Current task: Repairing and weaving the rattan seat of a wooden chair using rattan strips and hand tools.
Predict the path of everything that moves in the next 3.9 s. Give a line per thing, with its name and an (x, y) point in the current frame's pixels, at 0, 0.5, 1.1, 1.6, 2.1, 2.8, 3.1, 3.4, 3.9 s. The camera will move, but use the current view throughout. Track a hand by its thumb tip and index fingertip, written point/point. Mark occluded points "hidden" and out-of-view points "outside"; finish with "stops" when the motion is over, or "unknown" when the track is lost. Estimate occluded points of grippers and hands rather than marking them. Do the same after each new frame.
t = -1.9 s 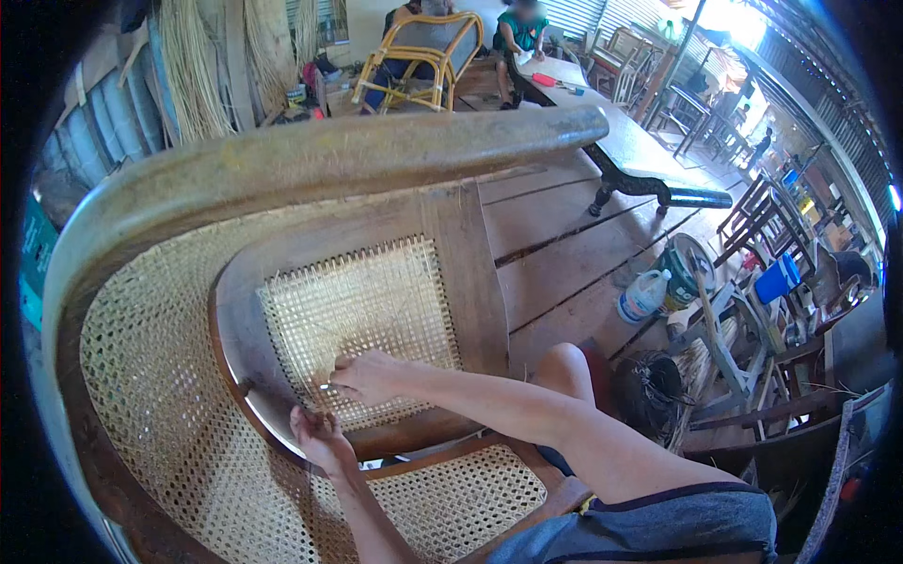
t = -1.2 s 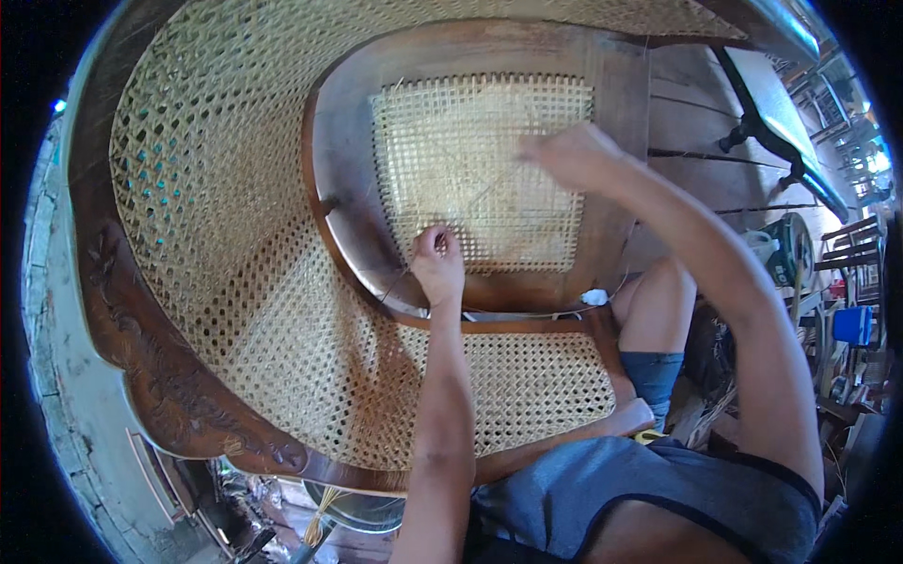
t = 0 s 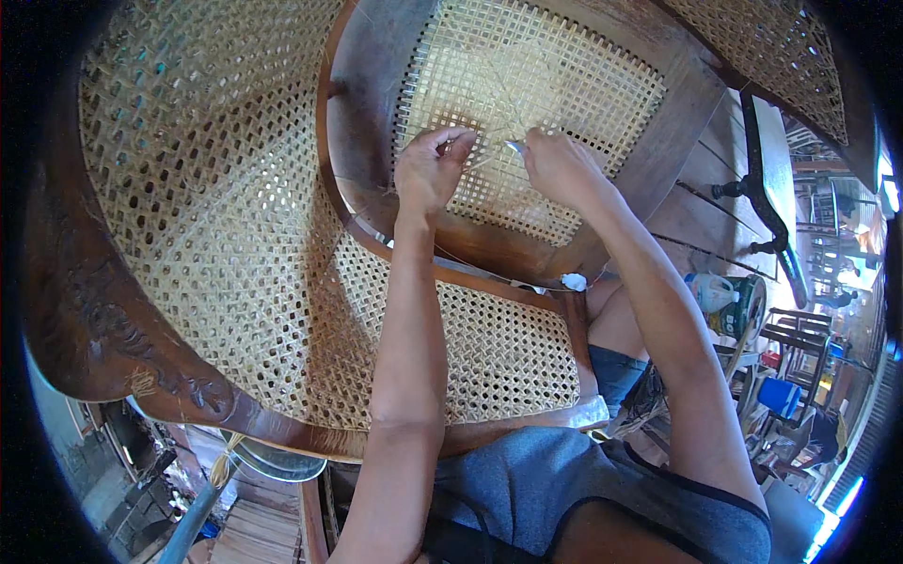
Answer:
thin rattan strand: (487, 138) (494, 144) (495, 142) (506, 139) (513, 137) (504, 138) (510, 137) (527, 141) (554, 127)
slim metal weaving tool: (516, 147) (505, 142) (505, 142) (518, 140) (531, 138) (518, 138) (534, 136) (553, 134) (587, 130)
left hand: (467, 142)/(461, 137) (477, 145)/(468, 142) (485, 145)/(477, 140) (453, 139)/(458, 134) (500, 137)/(499, 137) (491, 134)/(485, 134) (504, 143)/(498, 135) (501, 150)/(498, 145) (536, 127)/(536, 127)
right hand: (538, 158)/(540, 157) (526, 154)/(524, 155) (523, 149)/(529, 148) (559, 134)/(582, 152) (540, 149)/(554, 161) (537, 145)/(536, 147) (524, 139)/(539, 142) (555, 134)/(575, 148) (576, 124)/(592, 141)

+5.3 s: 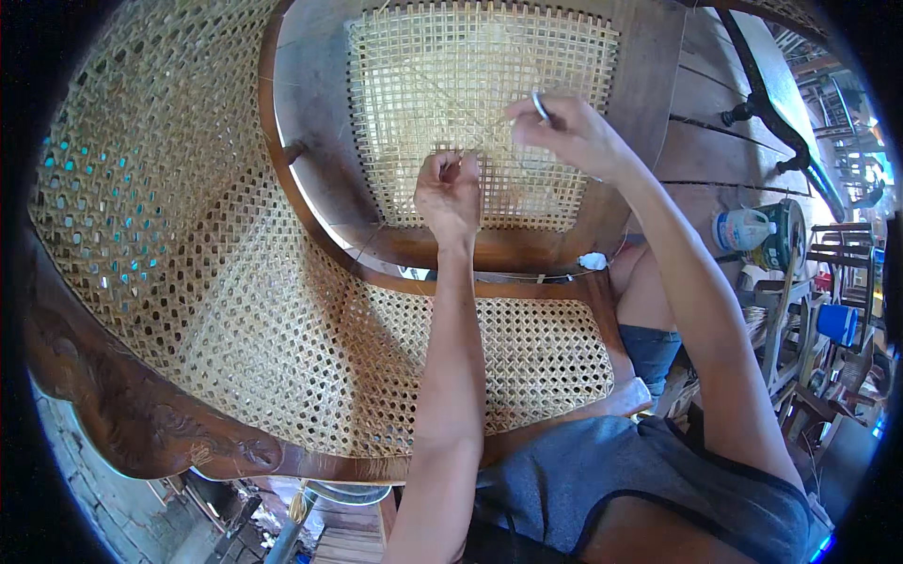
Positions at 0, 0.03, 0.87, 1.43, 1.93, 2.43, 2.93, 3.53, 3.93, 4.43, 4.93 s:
thin rattan strand: (487, 140) (484, 140) (523, 104) (482, 137) (500, 120) (494, 126) (499, 124) (490, 132) (532, 95) (496, 119) (508, 119)
slim metal weaving tool: (539, 106) (534, 112) (617, 53) (578, 119) (540, 119) (504, 122) (511, 121) hidden hidden hidden hidden
left hand: (470, 154)/(462, 163) (467, 154)/(461, 162) (465, 161)/(456, 154) (460, 117)/(460, 105) (484, 131)/(465, 122) (480, 130)/(466, 131) (484, 121)/(476, 124) (443, 131)/(443, 119) (525, 110)/(520, 108) (487, 120)/(486, 126) (499, 127)/(490, 120)
right hand: (520, 111)/(519, 126) (516, 119)/(514, 127) (615, 56)/(609, 44) (565, 118)/(575, 123) (527, 123)/(525, 121) (515, 124)/(527, 122) (527, 120)/(528, 114) (524, 116)/(547, 118) (554, 103)/(573, 108) (518, 118)/(520, 117) (545, 114)/(549, 110)

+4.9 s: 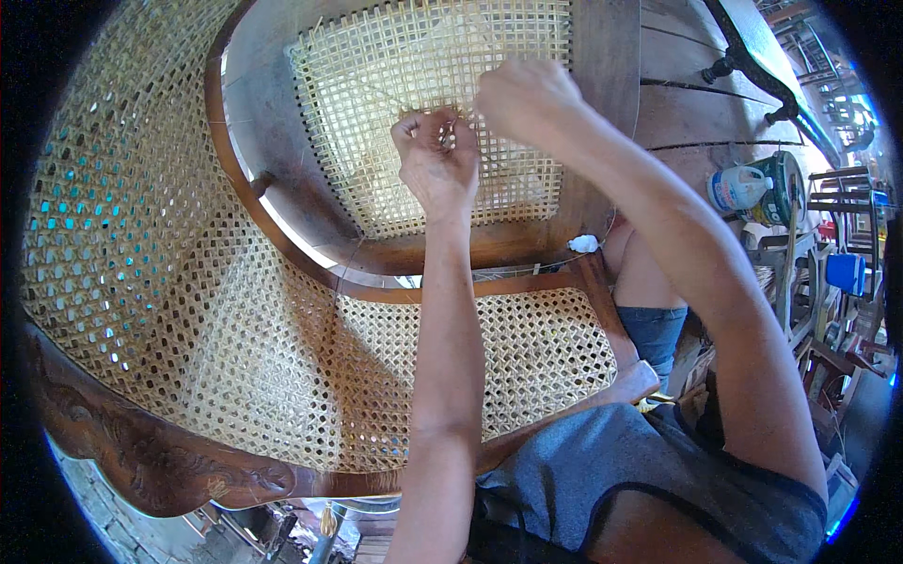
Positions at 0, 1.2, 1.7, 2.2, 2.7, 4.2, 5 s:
thin rattan strand: (468, 113) (472, 103) (479, 96) (455, 126) (449, 126) (476, 90) (478, 93)
slim metal weaving tool: hidden hidden (539, 60) (543, 79) hidden (500, 90) (487, 90)
left hand: (461, 122)/(450, 117) (470, 108)/(464, 103) (454, 133)/(448, 139) (449, 134)/(447, 134) (451, 135)/(446, 129) (462, 100)/(456, 92) (472, 98)/(467, 96)
right hand: (506, 100)/(510, 96) (497, 99)/(502, 93) (517, 74)/(528, 83) (509, 85)/(495, 80) (490, 91)/(486, 81) (527, 96)/(534, 100) (504, 80)/(522, 77)

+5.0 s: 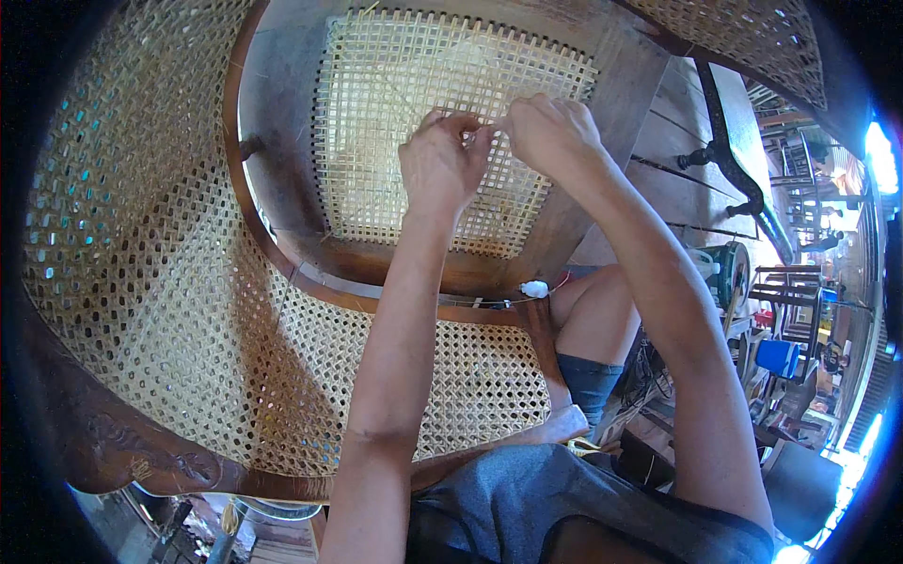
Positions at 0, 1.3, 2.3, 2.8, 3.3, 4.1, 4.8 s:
thin rattan strand: (488, 127) (503, 125) (492, 121) (572, 99) (514, 112) (509, 116) (596, 86)
slim metal weaving tool: (498, 127) hidden (511, 114) (621, 76) (545, 120) (526, 115) (654, 97)
left hand: (482, 129)/(476, 126) (492, 130)/(490, 119) (478, 137)/(476, 129) (546, 120)/(542, 100) (494, 105)/(494, 100) (495, 119)/(490, 117) (556, 112)/(554, 96)
right hand: (518, 123)/(533, 125) (535, 122)/(534, 117) (528, 125)/(526, 114) (602, 97)/(616, 87) (558, 136)/(557, 132) (548, 124)/(549, 124) (634, 82)/(647, 99)

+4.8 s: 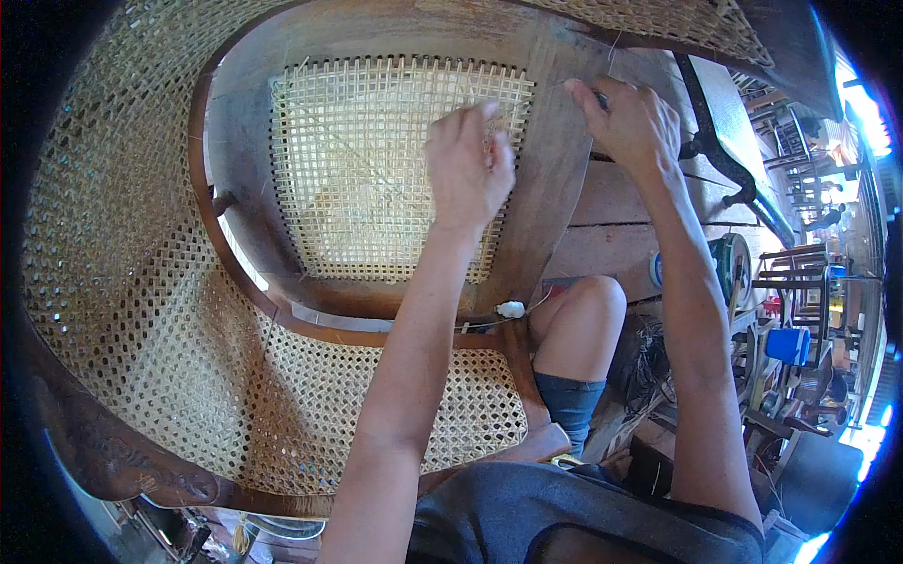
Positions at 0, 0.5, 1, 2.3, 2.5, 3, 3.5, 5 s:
thin rattan strand: (536, 99) (465, 132) (477, 134) (475, 121) (476, 119) (512, 116) (521, 102) (550, 94)
slim metal weaving tool: (601, 99) (482, 132) hidden hidden hidden hidden (546, 107) (585, 101)
left hand: (497, 133)/(494, 117) (449, 134)/(448, 135) (458, 138)/(451, 136) (458, 122)/(457, 125) (458, 125)/(454, 124) (462, 139)/(458, 138) (489, 109)/(489, 108) (523, 109)/(516, 107)
right hand: (574, 87)/(597, 102) (508, 145)/(509, 144) (498, 138)/(499, 134) (493, 131)/(493, 129) (495, 128)/(496, 132) (553, 104)/(559, 115) (539, 110)/(554, 123) (570, 95)/(591, 108)

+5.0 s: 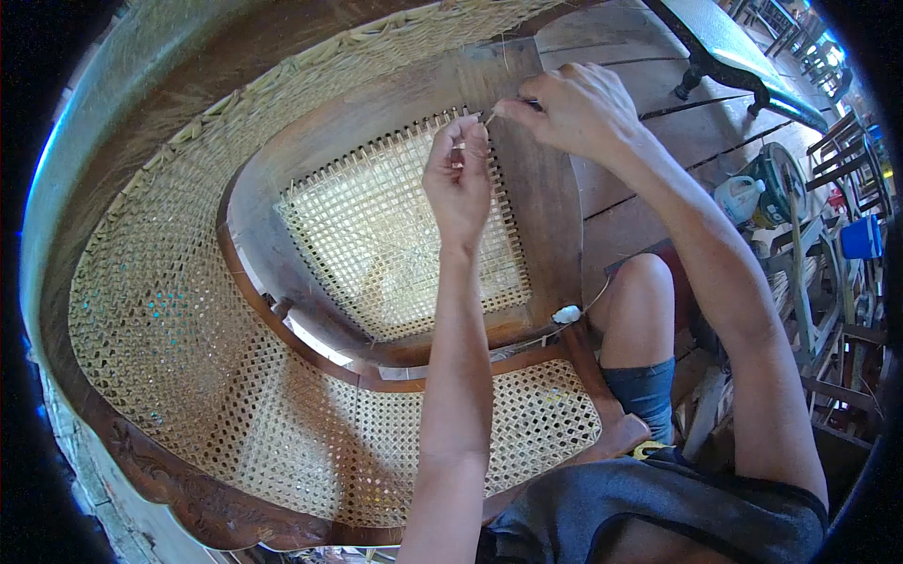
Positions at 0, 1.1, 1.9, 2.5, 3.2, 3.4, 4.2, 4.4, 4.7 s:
thin rattan strand: (488, 120) (481, 134) (480, 137) (478, 128) (482, 109) stops
slim metal weaving tool: (531, 103) hidden (480, 92) (489, 125) (521, 132) (540, 267) (412, 246) (428, 155) (449, 117)
yellow-handled pliers: (650, 450) (650, 450) (650, 450) (650, 450) (650, 450) (650, 450) (686, 450) (702, 340) (562, 175)
left hand: (481, 140)/(476, 140) (474, 156)/(466, 151) (461, 136)/(469, 137) (473, 141)/(472, 139) (525, 185)/(520, 168) (551, 277)/(570, 278) (449, 238)/(452, 231) (475, 159)/(456, 146) (483, 123)/(462, 112)
right hand: (511, 107)/(542, 105) (499, 130)/(525, 117) (487, 120)/(494, 105) (491, 114)/(493, 107) (526, 154)/(548, 153) (581, 249)/(582, 246) (680, 457)/(662, 443) (698, 338)/(680, 315) (542, 167)/(542, 158)

